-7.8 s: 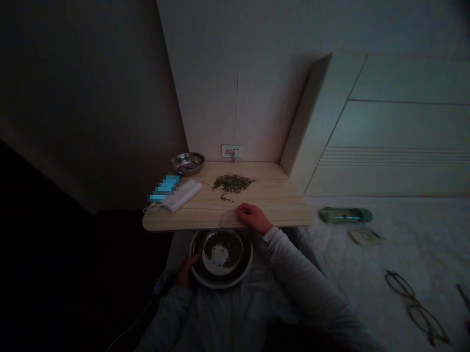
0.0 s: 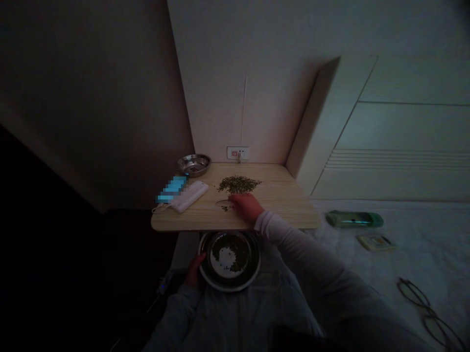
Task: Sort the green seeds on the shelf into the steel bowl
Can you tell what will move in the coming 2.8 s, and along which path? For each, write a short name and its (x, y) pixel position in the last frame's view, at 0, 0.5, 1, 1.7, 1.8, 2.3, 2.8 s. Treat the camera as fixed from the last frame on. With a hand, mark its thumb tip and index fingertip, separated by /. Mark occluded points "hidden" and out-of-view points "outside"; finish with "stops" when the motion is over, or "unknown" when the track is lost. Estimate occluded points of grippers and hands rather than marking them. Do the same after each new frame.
right hand: (234, 204)/(229, 202) (239, 217)/(233, 213) (241, 203)/(236, 199) (240, 206)/(234, 203) stops

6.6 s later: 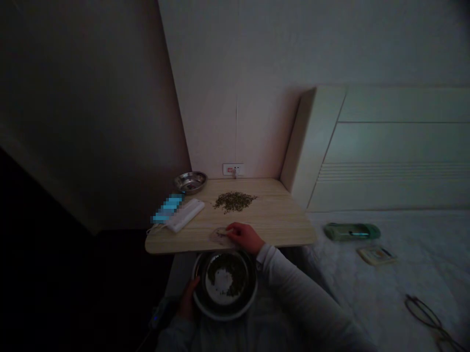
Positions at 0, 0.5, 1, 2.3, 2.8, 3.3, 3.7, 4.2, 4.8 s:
clear plastic scraper: (221, 234) (221, 225) (236, 223) (234, 228) (234, 230) stops
right hand: (228, 234)/(226, 232) (228, 228)/(228, 224) (244, 220)/(242, 219) (243, 224)/(240, 225) (243, 225)/(240, 226) (244, 227)/(241, 228) stops

